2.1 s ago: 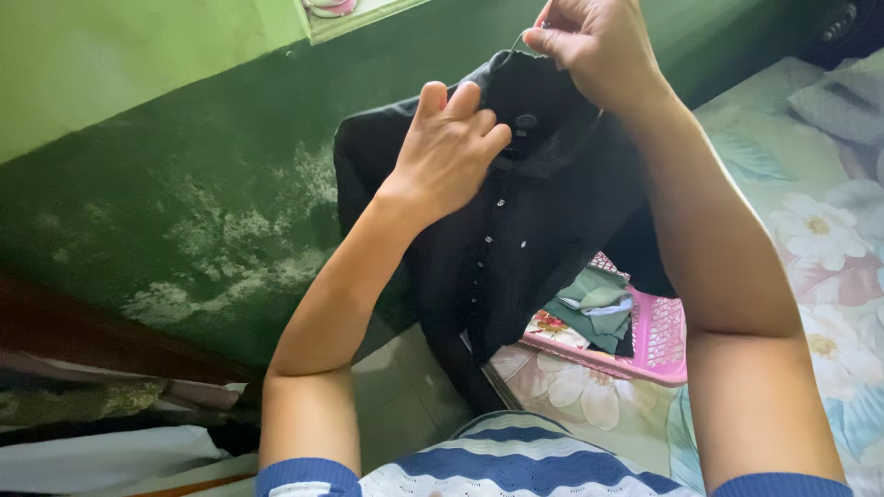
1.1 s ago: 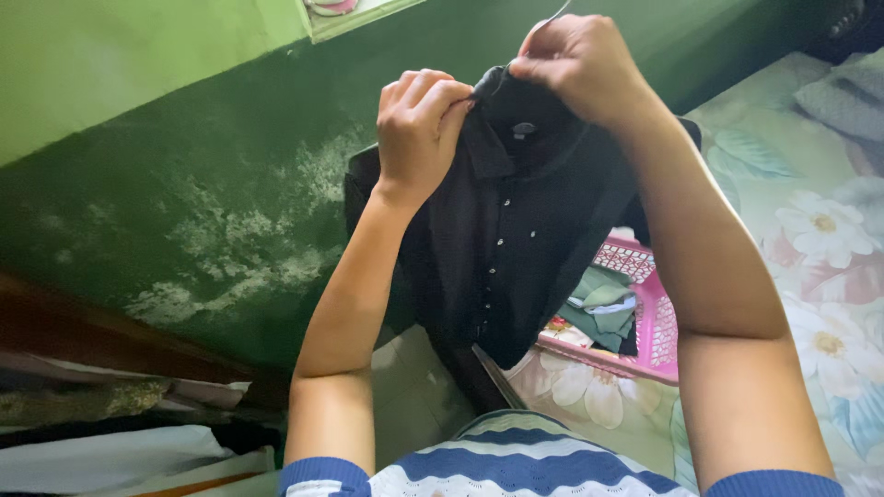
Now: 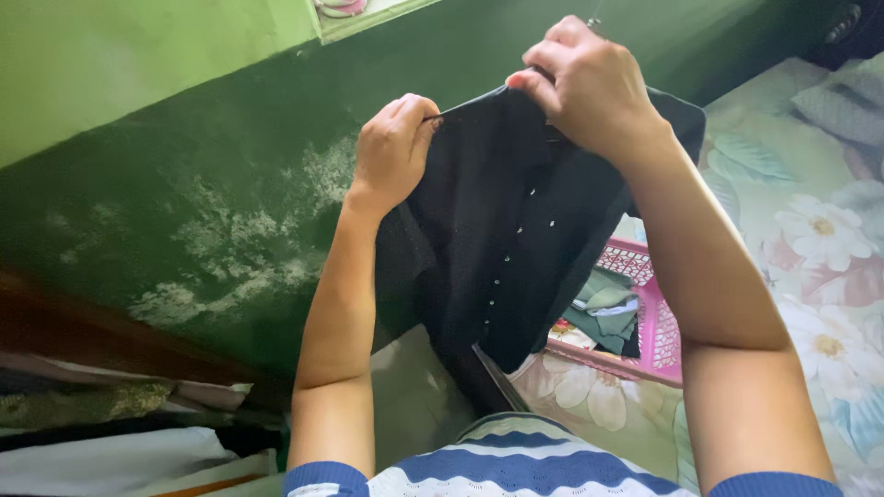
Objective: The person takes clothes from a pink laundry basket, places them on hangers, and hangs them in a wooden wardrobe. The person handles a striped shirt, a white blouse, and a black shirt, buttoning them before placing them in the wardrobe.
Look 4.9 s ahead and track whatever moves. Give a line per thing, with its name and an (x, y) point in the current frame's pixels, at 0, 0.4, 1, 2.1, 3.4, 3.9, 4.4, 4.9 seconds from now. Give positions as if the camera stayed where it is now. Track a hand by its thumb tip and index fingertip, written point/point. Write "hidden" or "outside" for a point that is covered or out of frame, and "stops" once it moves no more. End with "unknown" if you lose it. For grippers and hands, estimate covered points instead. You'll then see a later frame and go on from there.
black button-up shirt on a wire hanger: (522, 221) (544, 212) (547, 180) (553, 188) (479, 223) (496, 212) (496, 217) (509, 239)
left hand: (437, 118)/(432, 118) (422, 124)/(418, 121) (370, 141)/(370, 133) (397, 154)/(392, 146) (420, 118)/(416, 114) (432, 115)/(427, 113) (409, 141)/(403, 138) (421, 205)/(415, 197)
right hand: (519, 76)/(535, 62) (542, 60)/(565, 56) (573, 4)/(580, 10) (574, 17)/(590, 15) (537, 75)/(535, 64) (528, 89)/(529, 70) (594, 113)/(589, 108) (576, 110)/(568, 107)

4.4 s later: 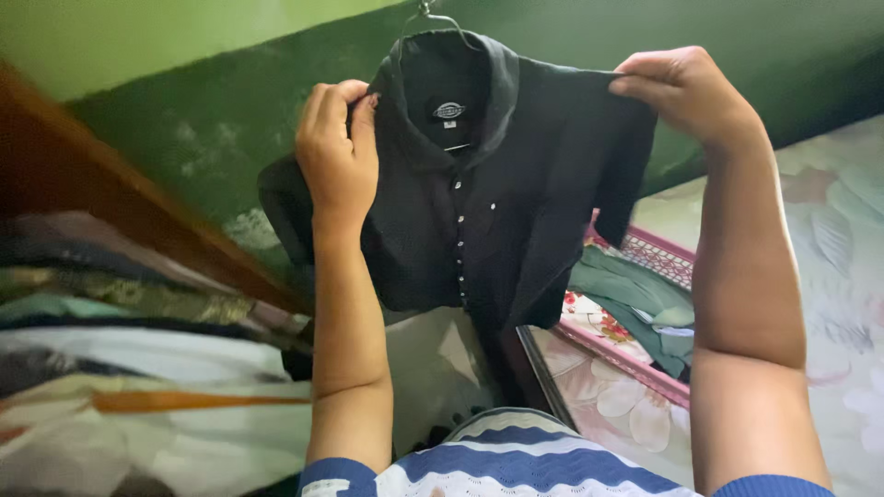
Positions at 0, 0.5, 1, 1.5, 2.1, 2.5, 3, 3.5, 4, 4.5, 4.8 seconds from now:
black button-up shirt on a wire hanger: (472, 186) (455, 201) (400, 237) (350, 300) (233, 373) (110, 372) (102, 427) (107, 416) (90, 477) (131, 426) (202, 433)
left hand: (369, 98)/(363, 94) (344, 154)/(336, 145) (249, 284)/(210, 282) (255, 404)/(208, 417) (178, 477)/(114, 487) outside outside (32, 467)/outside outside (162, 459)/(132, 461) outside
right hand: (617, 90)/(616, 84) (591, 84)/(583, 80) (469, 86)/(467, 88) (367, 195)/(367, 197) (172, 370)/(159, 365) outside outside outside (157, 451)/(129, 422) (184, 327)/(142, 306) (60, 467)/outside

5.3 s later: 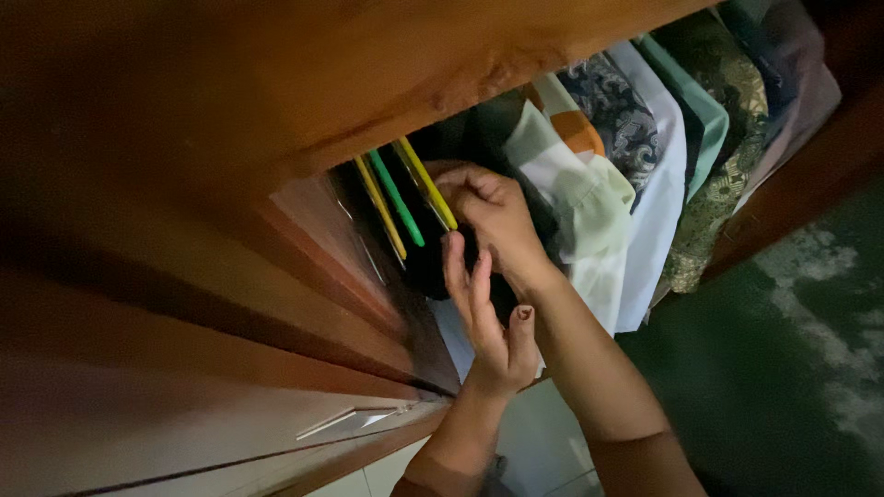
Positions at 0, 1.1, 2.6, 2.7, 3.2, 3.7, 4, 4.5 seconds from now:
yellow plastic hanger: (427, 186) (529, 191) outside outside outside outside outside outside
left hand: (522, 305)/(482, 248) (545, 309)/(520, 252) outside outside outside outside outside outside
right hand: (448, 189)/(430, 189) (571, 203)/(547, 192) outside outside outside outside outside outside

